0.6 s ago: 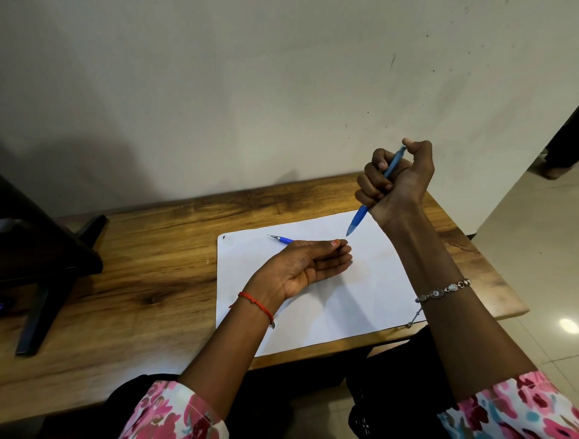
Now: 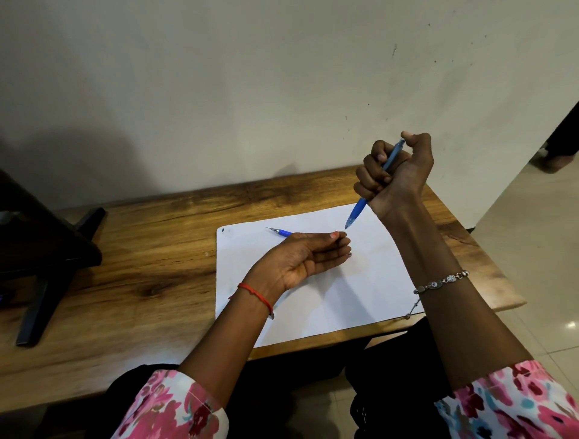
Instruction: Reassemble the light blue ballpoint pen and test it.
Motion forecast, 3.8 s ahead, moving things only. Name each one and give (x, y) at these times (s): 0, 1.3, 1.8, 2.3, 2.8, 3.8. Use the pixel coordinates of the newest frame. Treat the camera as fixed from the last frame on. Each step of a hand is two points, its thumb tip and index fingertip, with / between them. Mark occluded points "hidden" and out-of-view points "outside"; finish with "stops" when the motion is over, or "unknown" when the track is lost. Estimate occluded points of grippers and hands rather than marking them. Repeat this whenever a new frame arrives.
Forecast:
light blue pen: (375, 184) (369, 185) (372, 185) (378, 183) (355, 187) (321, 214)
left hand: (338, 239)/(346, 240) (336, 240)/(345, 240) (337, 241)/(346, 242) (337, 240)/(347, 241) (329, 215)/(329, 204) (282, 205)/(283, 206)
right hand: (398, 135)/(384, 164) (389, 137)/(377, 166) (395, 137)/(380, 167) (408, 140)/(390, 163) (394, 166)/(378, 175) (325, 222)/(325, 213)

